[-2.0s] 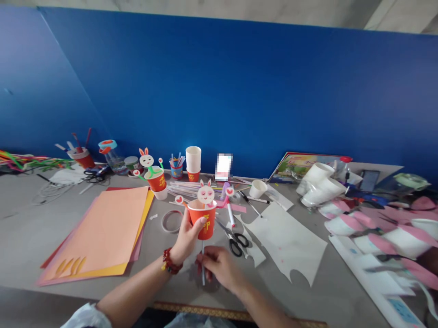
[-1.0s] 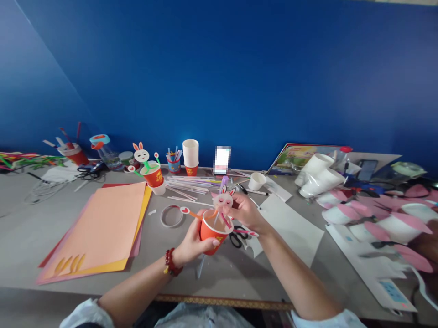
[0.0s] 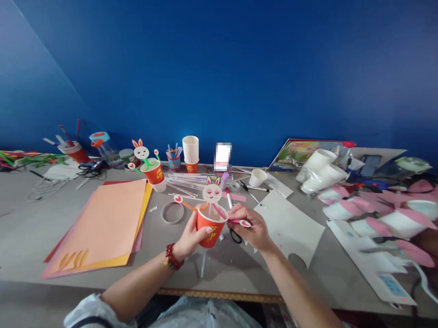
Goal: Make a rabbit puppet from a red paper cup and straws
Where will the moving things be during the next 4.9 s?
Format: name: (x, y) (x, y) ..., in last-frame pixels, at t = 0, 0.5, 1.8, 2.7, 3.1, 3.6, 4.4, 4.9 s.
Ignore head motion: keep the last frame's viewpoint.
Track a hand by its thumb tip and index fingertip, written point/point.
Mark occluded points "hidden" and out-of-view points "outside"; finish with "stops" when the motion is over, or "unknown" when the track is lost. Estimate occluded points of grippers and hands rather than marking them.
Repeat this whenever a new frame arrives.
red paper cup rabbit puppet with orange and pink straw arms: (209, 227) (213, 229) (206, 226) (207, 227) (208, 229) (209, 228) (208, 226) (214, 217)
left hand: (209, 227)/(209, 206) (214, 232)/(215, 210) (205, 226)/(211, 209) (206, 233)/(211, 211) (205, 237)/(211, 212) (207, 238)/(213, 209) (208, 233)/(211, 209) (190, 206)/(195, 198)
right hand: (231, 223)/(231, 220) (219, 202)/(221, 199) (227, 204)/(226, 198) (228, 225)/(224, 220) (228, 229)/(226, 224) (231, 230)/(231, 227) (229, 223)/(228, 216) (223, 215)/(223, 198)

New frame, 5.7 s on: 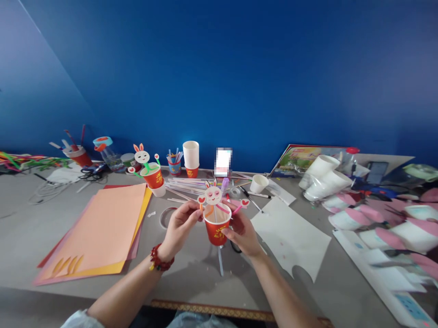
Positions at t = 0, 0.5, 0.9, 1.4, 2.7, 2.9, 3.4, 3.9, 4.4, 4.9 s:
red paper cup rabbit puppet with orange and pink straw arms: (217, 225) (216, 226) (218, 225) (214, 237) (217, 242) (218, 239) (215, 226) (208, 222) (210, 225) (211, 228)
left hand: (200, 211)/(201, 209) (200, 211)/(204, 213) (203, 217)/(208, 209) (197, 216)/(206, 216) (206, 216)/(206, 221) (207, 212)/(208, 217) (216, 225)/(216, 210) (207, 222)/(211, 217) (213, 234)/(210, 213) (215, 236)/(214, 218)
right hand: (222, 229)/(224, 204) (221, 228)/(222, 205) (223, 225)/(225, 202) (236, 218)/(230, 216) (233, 222)/(233, 228) (233, 219)/(234, 225) (235, 210)/(232, 212) (221, 217)/(218, 213) (226, 217)/(223, 215) (230, 217)/(228, 212)

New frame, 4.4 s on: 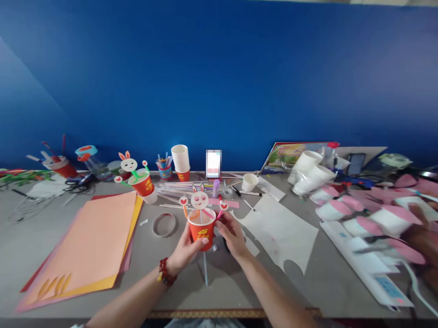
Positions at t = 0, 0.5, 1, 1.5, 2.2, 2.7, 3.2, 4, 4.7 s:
red paper cup rabbit puppet with orange and pink straw arms: (202, 230) (202, 232) (203, 234) (203, 232) (204, 232) (202, 232) (207, 239) (204, 235) (195, 223)
left hand: (205, 238)/(202, 217) (206, 241)/(206, 222) (208, 246)/(209, 222) (207, 243)/(207, 217) (208, 245)/(209, 217) (206, 243)/(207, 217) (210, 254)/(211, 220) (208, 240)/(209, 222) (198, 226)/(195, 210)
right hand: (216, 221)/(213, 218) (220, 220)/(219, 215) (221, 222)/(220, 220) (221, 219)/(217, 216) (221, 221)/(219, 218) (221, 223)/(218, 219) (224, 210)/(220, 209) (211, 208)/(213, 206) (210, 232)/(209, 231)

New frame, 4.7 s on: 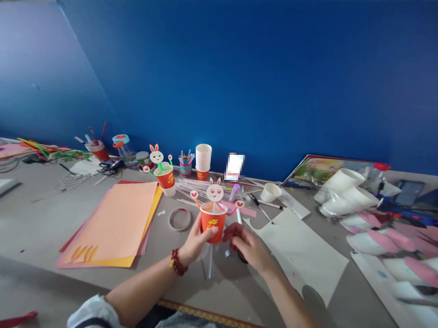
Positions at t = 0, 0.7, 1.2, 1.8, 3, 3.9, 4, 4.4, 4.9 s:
left hand: (216, 227)/(214, 210) (217, 227)/(215, 213) (215, 226)/(211, 207) (216, 227)/(212, 209) (216, 227)/(212, 208) (216, 230)/(210, 204) (217, 232)/(210, 206) (224, 243)/(220, 222) (214, 229)/(209, 208)
right hand: (227, 236)/(225, 235) (207, 247)/(209, 251) (204, 250)/(210, 257) (206, 247)/(209, 254) (204, 250)/(208, 256) (202, 256)/(206, 264) (202, 254)/(205, 262) (213, 248)/(211, 252) (204, 251)/(207, 260)

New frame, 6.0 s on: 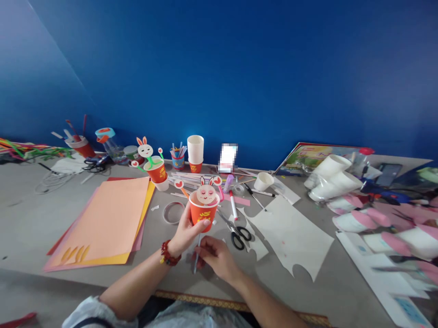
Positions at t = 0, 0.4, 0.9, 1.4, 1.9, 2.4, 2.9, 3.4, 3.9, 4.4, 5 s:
red paper cup rabbit puppet with orange and pink straw arms: (203, 212) (211, 217) (205, 213) (210, 216) (211, 217) (209, 215) (215, 224) stops
left hand: (207, 218)/(201, 197) (216, 227)/(211, 208) (208, 219)/(202, 197) (213, 226)/(210, 211) (217, 226)/(212, 209) (213, 224)/(209, 203) (201, 213)/(205, 200) (200, 209)/(204, 208) (203, 210)/(207, 203) (213, 226)/(212, 201) (200, 210)/(206, 204)
right hand: (195, 247)/(201, 255) (204, 239)/(202, 243) (196, 246)/(201, 254) (202, 240)/(199, 241) (202, 240)/(200, 242) (220, 230)/(219, 223) (219, 223)/(222, 205) (224, 223)/(223, 203) (220, 225)/(223, 202) (218, 228)/(223, 203) (221, 231)/(223, 207)

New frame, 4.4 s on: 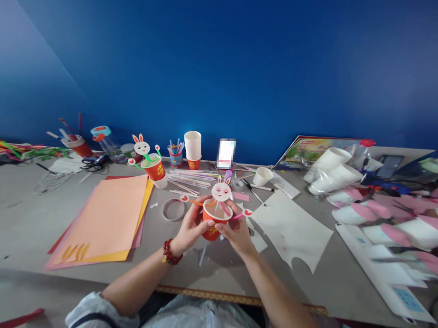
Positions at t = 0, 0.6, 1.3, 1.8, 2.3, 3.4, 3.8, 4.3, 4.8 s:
red paper cup rabbit puppet with orange and pink straw arms: (216, 220) (215, 221) (213, 224) (216, 227) (216, 226) (211, 221) (215, 224) (217, 226) (217, 232)
left hand: (211, 221)/(210, 197) (198, 206)/(204, 200) (202, 203)/(204, 204) (201, 203)/(202, 202) (204, 203)/(203, 206) (204, 212)/(205, 209) (209, 214)/(210, 209) (210, 213)/(211, 210) (214, 213)/(212, 216)
right hand: (216, 223)/(221, 199) (219, 226)/(221, 202) (215, 226)/(215, 204) (219, 227)/(216, 207) (217, 229)/(217, 207) (217, 206)/(210, 212) (218, 205)/(219, 216) (217, 205)/(220, 216) (216, 208)/(216, 216)

